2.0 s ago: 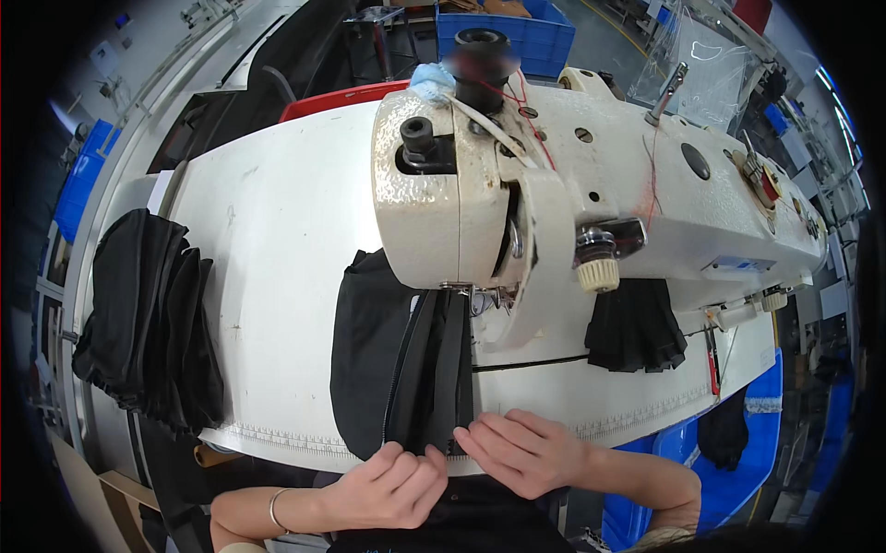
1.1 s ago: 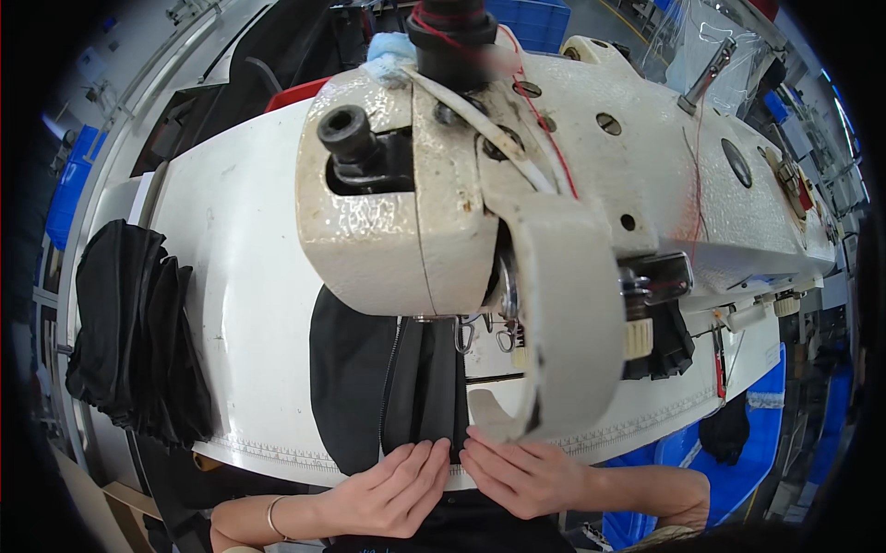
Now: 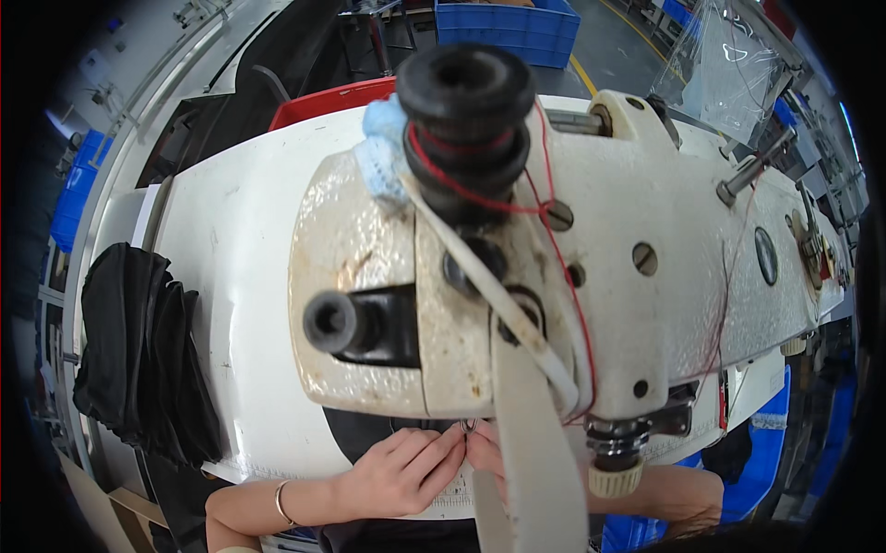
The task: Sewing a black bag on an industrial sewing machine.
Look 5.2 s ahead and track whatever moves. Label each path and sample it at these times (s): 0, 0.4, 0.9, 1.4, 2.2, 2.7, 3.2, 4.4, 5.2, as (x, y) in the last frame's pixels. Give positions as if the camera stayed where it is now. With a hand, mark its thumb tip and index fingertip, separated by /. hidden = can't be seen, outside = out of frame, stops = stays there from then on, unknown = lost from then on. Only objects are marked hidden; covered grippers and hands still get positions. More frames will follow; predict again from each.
black fabric bag with zipper: (365, 429) hidden hidden hidden hidden hidden (357, 244) (755, 477) hidden
left hand: (433, 465)/(453, 446) (418, 403)/(436, 386) (427, 448)/(441, 391) (400, 414)/(427, 382) (412, 435)/(438, 410) (426, 423)/(456, 401) (431, 374)/(445, 354) (474, 513)/(513, 508) (447, 501)/(462, 486)
right hand: (493, 476)/(476, 458) (483, 421)/(485, 411) (544, 445)/(545, 429) (567, 447)/(566, 429) (502, 407)/(499, 387) (486, 420)/(482, 398) (509, 383)/(501, 379) (733, 522)/(762, 495) (667, 478)/(666, 475)

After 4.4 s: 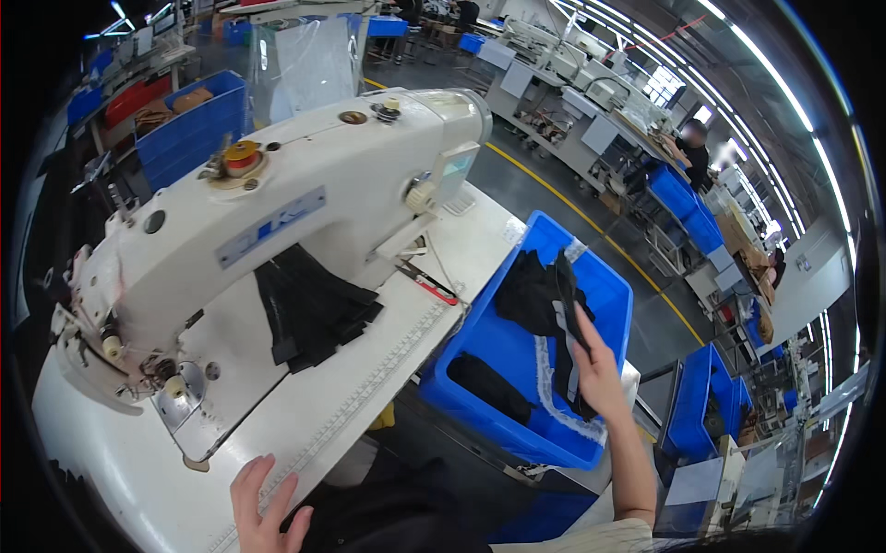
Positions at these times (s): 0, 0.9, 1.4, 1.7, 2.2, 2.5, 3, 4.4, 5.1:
black fabric bag with zipper: (565, 301) hidden hidden hidden (531, 308) stops
black fabric bag with zipper: hidden hidden hidden hidden (118, 516) (160, 512) (156, 533) (147, 456) (154, 448)
left hand: (296, 507)/(291, 479) (253, 503)/(240, 480) unknown
right hand: (577, 345)/(575, 304) (444, 376)/(448, 374) unknown

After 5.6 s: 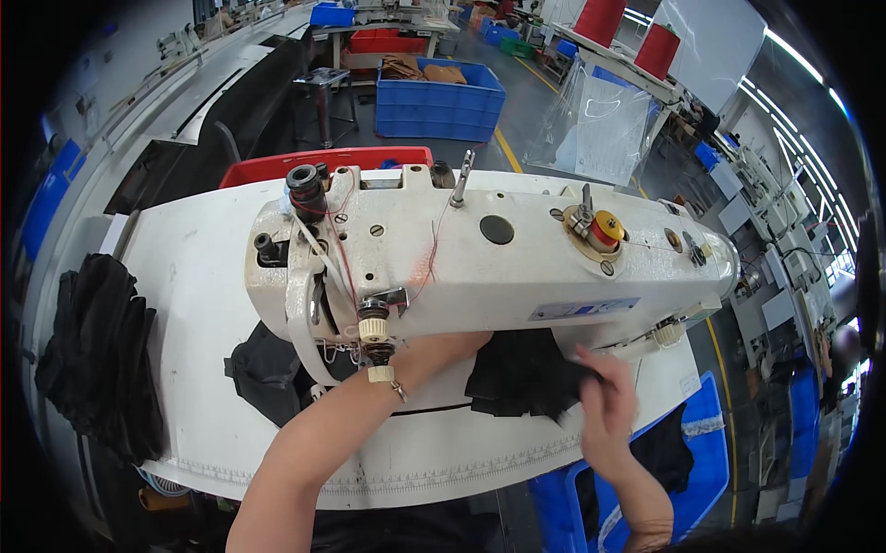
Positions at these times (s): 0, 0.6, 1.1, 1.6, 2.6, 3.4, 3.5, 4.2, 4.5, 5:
black fabric bag with zipper: (280, 373) (280, 373) (280, 373) (280, 373) (280, 373) (250, 347) (243, 337) (238, 317) (238, 319) (233, 324)
black fabric strip: (561, 380) (399, 507) (358, 514) (347, 518) outside (368, 452) (372, 457) (367, 466) stops
left hand: (477, 315)/(481, 311) (384, 534)/(394, 475) (311, 511)/(323, 481) (327, 511)/(325, 502) (298, 543)/(329, 551) (334, 410)/(341, 388) (334, 410)/(344, 390) (321, 403)/(342, 380) (323, 406)/(340, 375) (312, 424)/(333, 394)
right hand: (582, 379)/(579, 366) (433, 497)/(416, 515) (363, 523)/(339, 510) (351, 522)/(355, 513) outside/(351, 546) (401, 421)/(389, 406) (403, 426)/(393, 410) (377, 440)/(368, 417) (378, 440)/(372, 422) (382, 452)/(376, 436)

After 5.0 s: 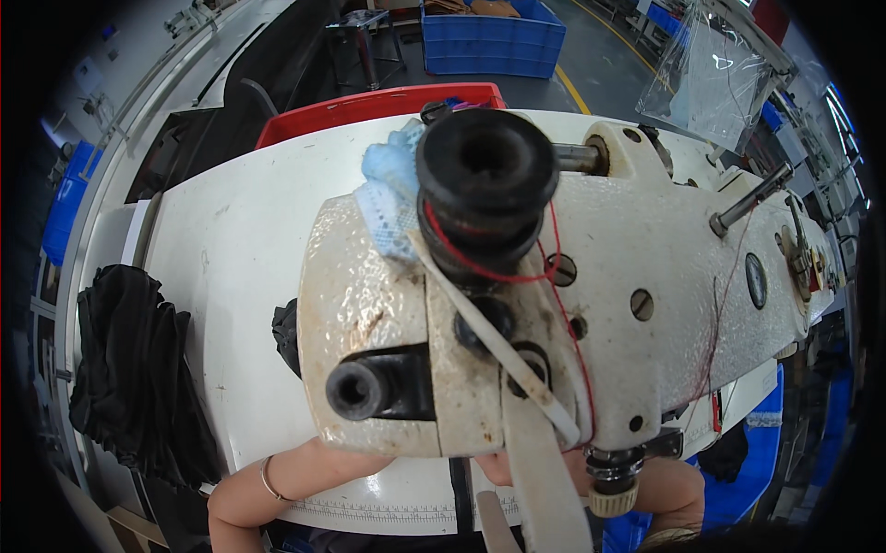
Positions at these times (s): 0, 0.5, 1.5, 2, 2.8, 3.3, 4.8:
black fabric bag with zipper: (288, 335) (284, 334) (286, 353) (299, 342) (308, 335) (313, 379) (307, 419)
black fabric strip: (461, 487) (460, 490) (462, 488) (461, 479) (464, 468) (462, 478) (461, 486)
left hand: (396, 436)/(421, 402) (391, 442)/(413, 408) (411, 436)/(432, 415) (425, 424)/(439, 401) (409, 433)/(423, 407) (421, 443)/(433, 414) (421, 461)/(442, 439)
right hand: (475, 458)/(469, 441) (469, 449)/(466, 433) (471, 431)/(460, 411) (463, 443)/(452, 416) (508, 405)/(488, 388) (480, 438)/(462, 424) (479, 461)/(494, 465)

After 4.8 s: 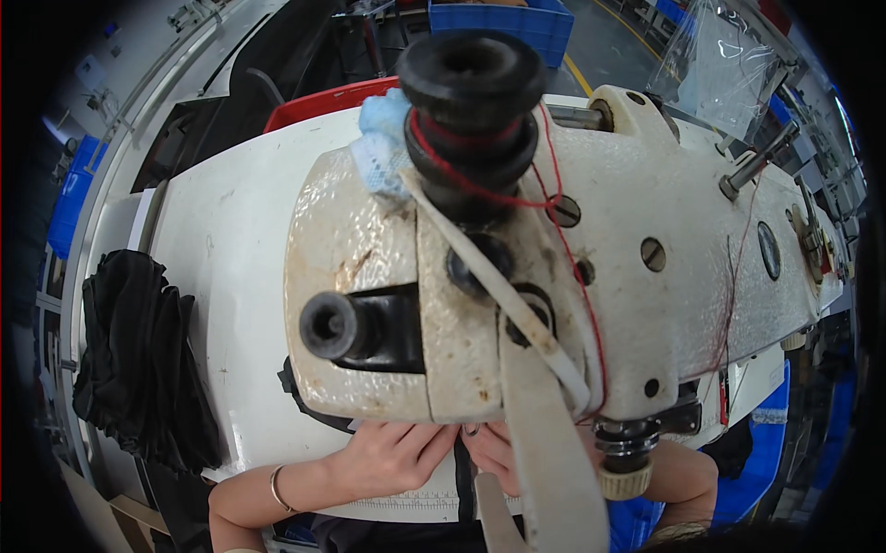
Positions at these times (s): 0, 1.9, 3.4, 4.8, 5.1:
black fabric bag with zipper: (307, 401) (376, 412) (384, 424) (374, 440) (456, 448)
black fabric strip: (464, 473) (462, 446) (465, 453) (465, 487) (471, 450)
left hand: (423, 446)/(445, 424) (412, 531)/(411, 519) (418, 527)/(435, 512) (437, 475)/(455, 450) (426, 425)/(452, 402)
right hand: (482, 447)/(498, 452) (457, 526)/(440, 496) (488, 540)/(477, 520) (486, 474)/(475, 468) (483, 449)/(474, 427)

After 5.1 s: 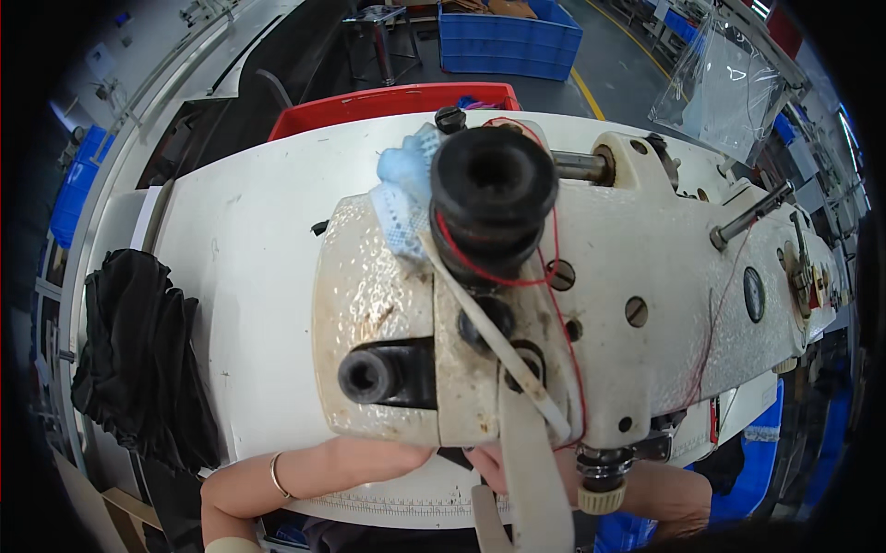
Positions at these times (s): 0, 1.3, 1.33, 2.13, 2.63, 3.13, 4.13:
black fabric bag with zipper: (450, 458) (446, 436) (447, 435) (336, 382) (349, 488) (392, 552) outside
black fabric strip: (465, 460) (473, 446) (486, 447) (415, 419) (392, 473) (386, 525) (394, 545)
left hand: (422, 435)/(448, 413) (414, 434)/(441, 412) (417, 435)/(444, 412) (415, 479)/(407, 453) (344, 398)/(349, 388) (355, 541)/(367, 520) (373, 550)/(377, 542)
right hand: (477, 460)/(469, 438) (493, 435)/(489, 408) (483, 447)/(477, 421) (467, 496)/(445, 474) (405, 489)/(420, 448) (409, 531)/(401, 511) outside/(408, 547)

